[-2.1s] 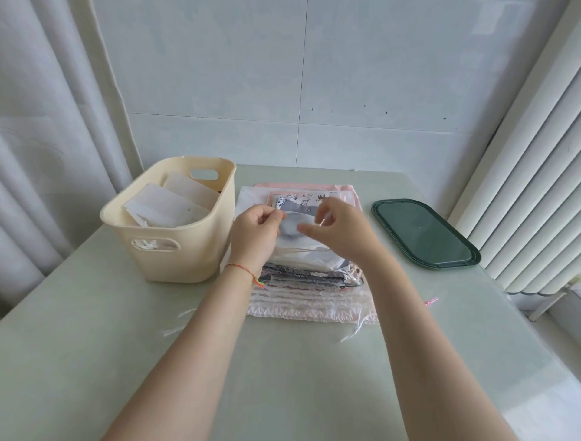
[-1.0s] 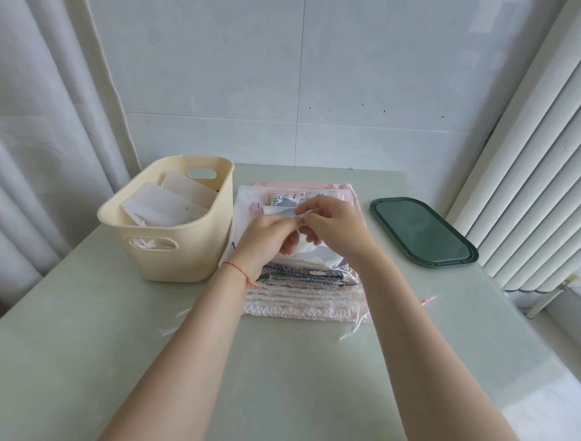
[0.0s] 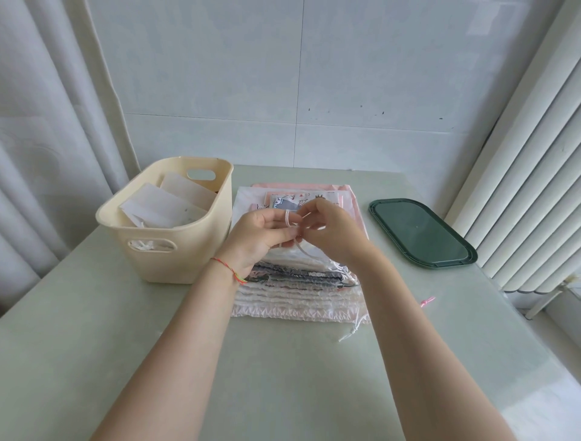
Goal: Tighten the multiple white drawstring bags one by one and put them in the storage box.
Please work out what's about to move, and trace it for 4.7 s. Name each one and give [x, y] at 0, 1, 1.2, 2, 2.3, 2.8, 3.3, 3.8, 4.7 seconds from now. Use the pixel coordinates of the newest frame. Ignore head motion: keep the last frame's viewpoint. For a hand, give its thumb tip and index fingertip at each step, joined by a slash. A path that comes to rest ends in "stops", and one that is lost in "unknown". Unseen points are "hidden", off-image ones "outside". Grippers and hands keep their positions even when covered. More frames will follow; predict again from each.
left hand: [298, 233]/[300, 221] [291, 221]/[292, 218] [293, 225]/[295, 218] [298, 236]/[300, 230] [292, 227]/[290, 222] [297, 233]/[296, 227] [293, 228]/[290, 223] [280, 214]/[285, 215] [263, 190]/[281, 235]
right hand: [303, 231]/[299, 218] [303, 228]/[304, 221] [299, 234]/[297, 236] [310, 220]/[308, 206] [297, 230]/[297, 224] [301, 236]/[298, 241] [304, 231]/[303, 235] [322, 192]/[326, 207] [311, 223]/[322, 233]

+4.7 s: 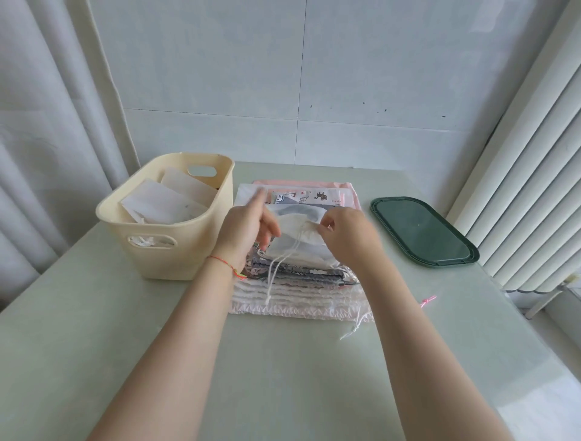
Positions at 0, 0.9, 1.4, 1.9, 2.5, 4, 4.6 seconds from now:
left hand: [265, 187]/[282, 232] [290, 209]/[299, 213] [302, 230]/[301, 245] [283, 221]/[288, 229] [292, 216]/[286, 213] [296, 227]/[293, 232] [299, 225]/[296, 217]
right hand: [313, 220]/[324, 231] [299, 229]/[296, 231] [309, 205]/[296, 195] [294, 228]/[289, 224] [295, 232]/[298, 221] [302, 219]/[298, 220] [304, 224]/[301, 229]

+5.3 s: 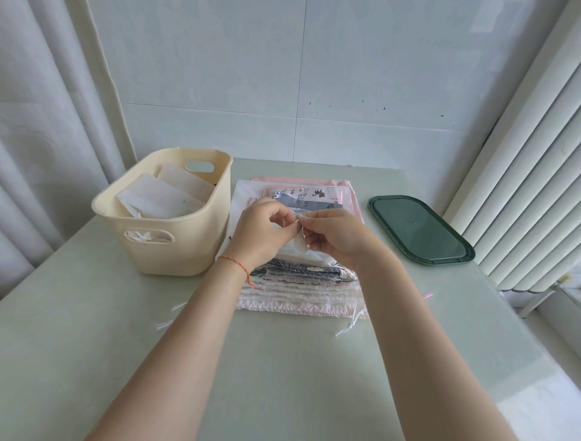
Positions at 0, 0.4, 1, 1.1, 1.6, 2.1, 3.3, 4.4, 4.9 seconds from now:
white drawstring bag: [296, 238] [295, 237] [299, 228] [299, 228] [295, 226] [301, 228] [171, 141] [165, 205] [165, 205]
white drawstring bag: [300, 256] [300, 256] [300, 256] [300, 256] [300, 256] [300, 256] [300, 256] [300, 256] [301, 229]
left hand: [298, 226]/[293, 225] [293, 214]/[291, 233] [280, 227]/[264, 238] [283, 229]/[270, 239] [268, 219]/[270, 231] [267, 216]/[268, 239] [125, 172]/[136, 177] [233, 196]/[230, 211] [284, 229]/[275, 246]
right hand: [300, 222]/[296, 229] [300, 226]/[292, 226] [323, 217]/[321, 218] [319, 219]/[317, 219] [314, 209]/[321, 215] [333, 234]/[328, 226] [183, 131]/[208, 146] [252, 169]/[243, 172] [309, 250]/[317, 252]

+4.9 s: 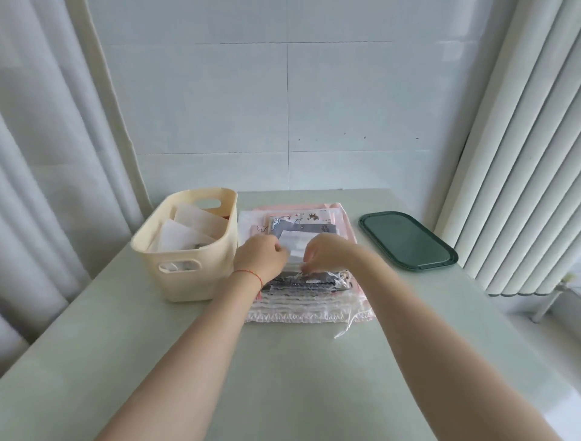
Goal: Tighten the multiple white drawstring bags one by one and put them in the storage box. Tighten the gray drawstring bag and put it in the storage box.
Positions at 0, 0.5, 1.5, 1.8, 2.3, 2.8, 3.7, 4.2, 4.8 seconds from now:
white drawstring bag: [296, 247] [305, 245] [302, 251] [304, 252] [299, 250] [301, 256] [304, 253] [308, 252] [308, 248]
left hand: [282, 248]/[275, 264] [276, 236]/[272, 252] [272, 226]/[277, 228] [274, 223]/[281, 233] [265, 224]/[273, 238] [278, 208]/[299, 243] [290, 241]/[295, 249] [293, 241]/[300, 248] [315, 257]/[299, 270]
right hand: [305, 265]/[313, 267] [335, 232]/[331, 226] [346, 217]/[344, 220] [345, 209]/[350, 228] [335, 227]/[341, 246] [290, 233]/[290, 228] [312, 231]/[328, 218] [339, 222]/[329, 220] [335, 206]/[337, 198]

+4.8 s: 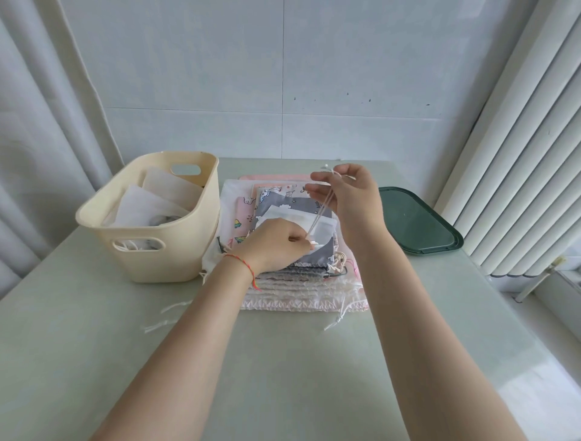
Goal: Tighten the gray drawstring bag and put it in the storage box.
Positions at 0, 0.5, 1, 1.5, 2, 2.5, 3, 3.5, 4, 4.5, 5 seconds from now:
white drawstring bag: [300, 227] [295, 236] [283, 235] [287, 236] [289, 236] [292, 241] [292, 235] [294, 224] [287, 226] [291, 225] [291, 224]
left hand: [307, 238]/[289, 252] [287, 216]/[289, 234] [282, 211]/[291, 213] [292, 226]/[293, 213] [284, 223]/[288, 214] [291, 218]/[296, 212] [286, 212]/[291, 215] [275, 217]/[283, 221] [271, 209]/[274, 220] [267, 192]/[276, 223] [289, 225]/[292, 237]
right hand: [334, 179]/[337, 170] [308, 210]/[301, 208] [289, 225]/[299, 237] [307, 227]/[294, 210] [297, 228]/[292, 211] [293, 231]/[287, 230] [312, 211]/[311, 222] [312, 207]/[328, 212] [297, 231]/[302, 226] [305, 224]/[308, 226] [298, 222]/[304, 224]

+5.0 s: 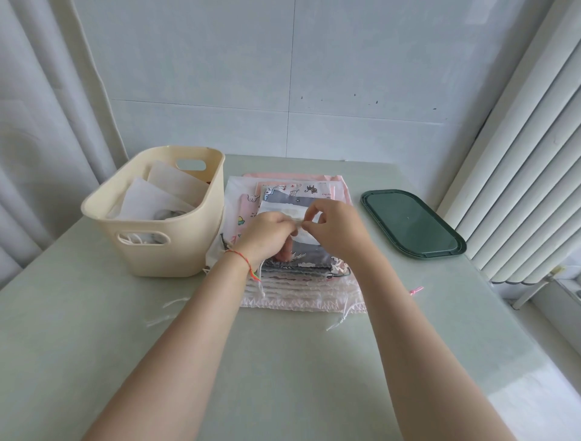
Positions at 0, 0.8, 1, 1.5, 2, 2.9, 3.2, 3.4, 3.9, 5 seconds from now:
white drawstring bag: [296, 223] [296, 233] [296, 231] [303, 229] [300, 238] [295, 240] [296, 237] [296, 236] [294, 235] [303, 236]
left hand: [294, 224]/[296, 236] [294, 205]/[300, 214] [292, 212]/[301, 219] [295, 218]/[304, 232] [288, 219]/[288, 234] [292, 218]/[279, 215] [298, 217]/[291, 218] [295, 216]/[292, 223] [292, 216]/[286, 228] [287, 208]/[302, 203]
right hand: [303, 221]/[308, 223] [290, 224]/[301, 228] [295, 231]/[307, 241] [304, 200]/[294, 184] [293, 222]/[295, 220] [290, 232]/[294, 221] [298, 217]/[299, 213] [297, 216]/[295, 213] [306, 209]/[294, 209] [300, 215]/[300, 219]

